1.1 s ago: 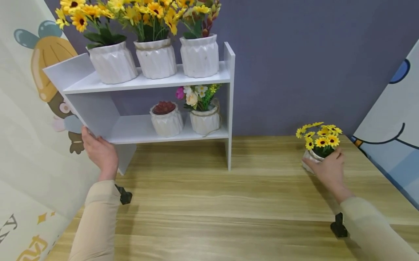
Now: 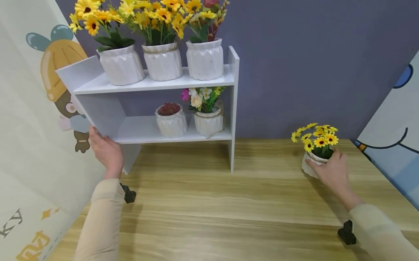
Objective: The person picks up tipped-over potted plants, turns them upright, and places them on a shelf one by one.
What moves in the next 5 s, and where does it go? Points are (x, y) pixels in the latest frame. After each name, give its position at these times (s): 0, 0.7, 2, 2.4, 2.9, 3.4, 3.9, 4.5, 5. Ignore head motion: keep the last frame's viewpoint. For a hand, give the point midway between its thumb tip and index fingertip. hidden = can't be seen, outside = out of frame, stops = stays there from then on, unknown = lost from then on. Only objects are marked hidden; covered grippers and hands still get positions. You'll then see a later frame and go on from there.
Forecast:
white pot of small yellow daisies: (318, 153) (299, 154) (252, 161) (235, 161) (218, 159) (200, 156) (181, 151) (163, 141) (149, 135)
right hand: (326, 155) (307, 155) (257, 164) (240, 164) (223, 159) (206, 157) (186, 152) (167, 142) (152, 136)

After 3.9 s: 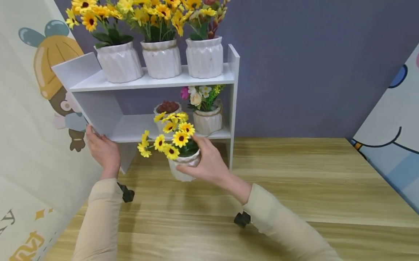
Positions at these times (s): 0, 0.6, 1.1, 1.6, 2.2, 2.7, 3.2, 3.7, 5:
white pot of small yellow daisies: (181, 149) (162, 139) (147, 133) (134, 128) (127, 122) (127, 121) (127, 119) (126, 116) hidden
right hand: (186, 151) (166, 140) (151, 135) (139, 131) (132, 124) (132, 125) (132, 122) (131, 119) unknown

